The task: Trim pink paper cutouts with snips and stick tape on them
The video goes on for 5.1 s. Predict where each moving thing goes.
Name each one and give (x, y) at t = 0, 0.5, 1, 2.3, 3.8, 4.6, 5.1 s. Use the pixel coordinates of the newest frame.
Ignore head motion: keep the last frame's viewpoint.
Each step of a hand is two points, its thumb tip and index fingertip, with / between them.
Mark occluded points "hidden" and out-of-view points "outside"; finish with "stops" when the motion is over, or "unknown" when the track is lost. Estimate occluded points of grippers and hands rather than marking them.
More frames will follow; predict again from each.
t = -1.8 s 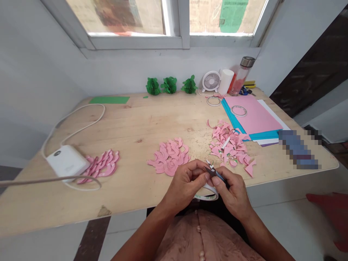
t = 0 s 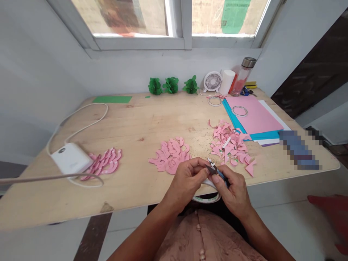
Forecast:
blue-handled thread snips: (218, 173) (218, 172) (218, 172) (221, 164) (233, 157) (227, 166) (226, 168)
thin roll of white tape: (207, 193) (208, 192) (208, 193) (210, 178) (200, 139) stops
left hand: (217, 168)/(213, 172) (216, 169)/(213, 172) (215, 169)/(213, 172) (217, 162)/(217, 164) (208, 142)/(224, 132) (200, 166)/(203, 164) (202, 162)/(200, 167)
right hand: (212, 177)/(210, 177) (212, 176)/(210, 176) (213, 177)/(215, 183) (216, 167)/(215, 169) (229, 160)/(229, 165) (222, 169)/(223, 174) (221, 170)/(222, 175)

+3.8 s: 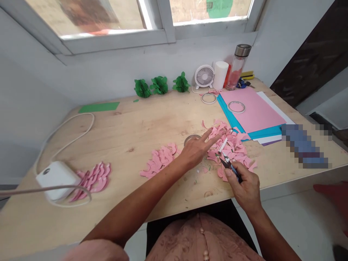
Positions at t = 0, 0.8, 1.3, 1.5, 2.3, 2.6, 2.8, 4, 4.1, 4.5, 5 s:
blue-handled thread snips: (230, 167) (223, 179) (223, 181) (221, 181) (212, 169) (207, 161) (205, 160) (195, 176) stops
small piece of white tape: hidden hidden hidden hidden (193, 180) (189, 184) (187, 184) (184, 195) stops
left hand: (203, 147)/(220, 135) (196, 176)/(198, 173) (197, 170)/(196, 176) (196, 169)/(196, 175) (193, 180)/(193, 184) (189, 184)/(189, 188) (187, 185)/(187, 188) (179, 200)/(182, 201) (179, 199)/(182, 202) (179, 203)/(184, 203) (177, 204)/(175, 202)
right hand: (226, 170)/(227, 174) (218, 182)/(220, 185) (217, 183)/(219, 187) (217, 183)/(219, 187) (209, 171)/(212, 165) (204, 163)/(209, 157) (203, 161)/(208, 159) (190, 194)/(191, 201) (189, 193)/(192, 203) (186, 197)/(192, 205) (188, 197)/(192, 204)

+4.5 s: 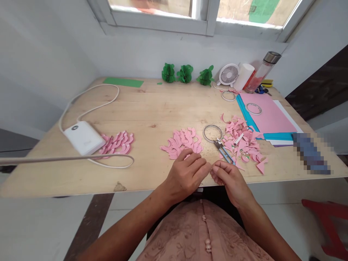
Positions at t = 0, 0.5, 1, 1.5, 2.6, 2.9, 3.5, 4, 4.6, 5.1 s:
curved pink paper cutout: hidden hidden hidden hidden hidden (188, 158) (191, 167) (202, 177) (201, 176) (202, 179)
left hand: (207, 170)/(210, 172) (203, 172)/(201, 170) (180, 163)/(182, 163) (187, 154)/(188, 151) (186, 149)/(188, 154) (186, 150)/(188, 153) (190, 160)/(192, 163) (203, 170)/(203, 170) (207, 164)/(206, 168) (208, 166)/(207, 170)
right hand: (211, 168)/(214, 176) (211, 170)/(213, 176) (208, 167)/(210, 174) (209, 168)/(210, 175) (208, 168)/(209, 175) (208, 168)/(210, 175) (210, 166)/(210, 172) stops

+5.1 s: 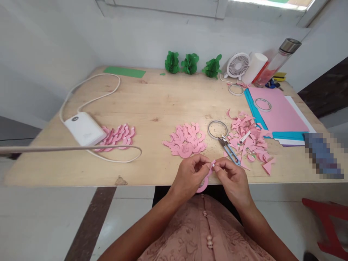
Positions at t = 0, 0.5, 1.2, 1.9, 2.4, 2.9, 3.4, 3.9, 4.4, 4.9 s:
curved pink paper cutout: (206, 179) (204, 178) (205, 179) (205, 180) (205, 179) (209, 182) (210, 184) (211, 184) (207, 183) (205, 181)
small piece of white tape: (213, 165) (218, 161) (221, 165) (216, 167) (215, 166) stops
right hand: (215, 168)/(213, 172) (221, 166)/(216, 168) (223, 168)/(221, 172) (220, 169)/(217, 174) (219, 168)/(219, 177) (219, 167)/(217, 176) (218, 168)/(217, 176) (218, 167)/(217, 176) (217, 167)/(214, 177) (222, 166)/(217, 170)

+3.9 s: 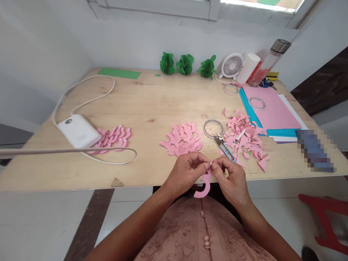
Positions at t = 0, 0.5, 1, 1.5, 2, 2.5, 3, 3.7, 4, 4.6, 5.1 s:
curved pink paper cutout: (207, 181) (203, 181) (201, 178) (203, 177) (203, 170) (201, 174) (200, 174) (200, 173) (200, 174) (200, 174) (200, 172)
small piece of white tape: (210, 163) (209, 164) (208, 163) (208, 160) (208, 157) (207, 159) (206, 159) (206, 159) (206, 159) (207, 160) (205, 156)
left hand: (212, 166)/(211, 169) (207, 165)/(207, 169) (209, 164)/(206, 168) (211, 165)/(209, 169) (209, 165)/(206, 170) (207, 167)/(203, 171) (206, 166)/(203, 170) (205, 166)/(203, 170) (205, 167)/(202, 170) (205, 167)/(203, 171) (205, 163)/(203, 168)
right hand: (214, 165)/(212, 173) (212, 165)/(210, 174) (217, 163)/(212, 168) (213, 162)/(213, 170) (219, 158)/(212, 161) (231, 146)/(230, 145) (223, 141)/(223, 141) (221, 141)/(222, 142) (221, 141)/(222, 140) (223, 139)/(221, 143) (223, 145)/(223, 147)

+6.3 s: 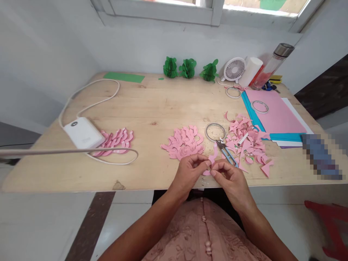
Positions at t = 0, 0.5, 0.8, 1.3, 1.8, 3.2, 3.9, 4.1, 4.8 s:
small piece of white tape: (215, 146) (215, 148) (216, 150) (216, 148) (215, 149) (212, 148) (218, 148) (215, 147) (208, 143)
left hand: (213, 162)/(212, 166) (212, 163)/(210, 169) (214, 164)/(213, 168) (214, 163)/(214, 168) (214, 164)/(213, 169) (212, 163)/(208, 166) (213, 168)/(212, 168) (211, 169)/(209, 173) (207, 163)/(205, 169)
right hand: (212, 171)/(212, 174) (216, 169)/(216, 172) (215, 167)/(215, 169) (215, 166)/(215, 168) (215, 167)/(216, 168) (218, 166)/(214, 164) (215, 164)/(216, 169) (214, 163)/(214, 169) (226, 145)/(224, 144)

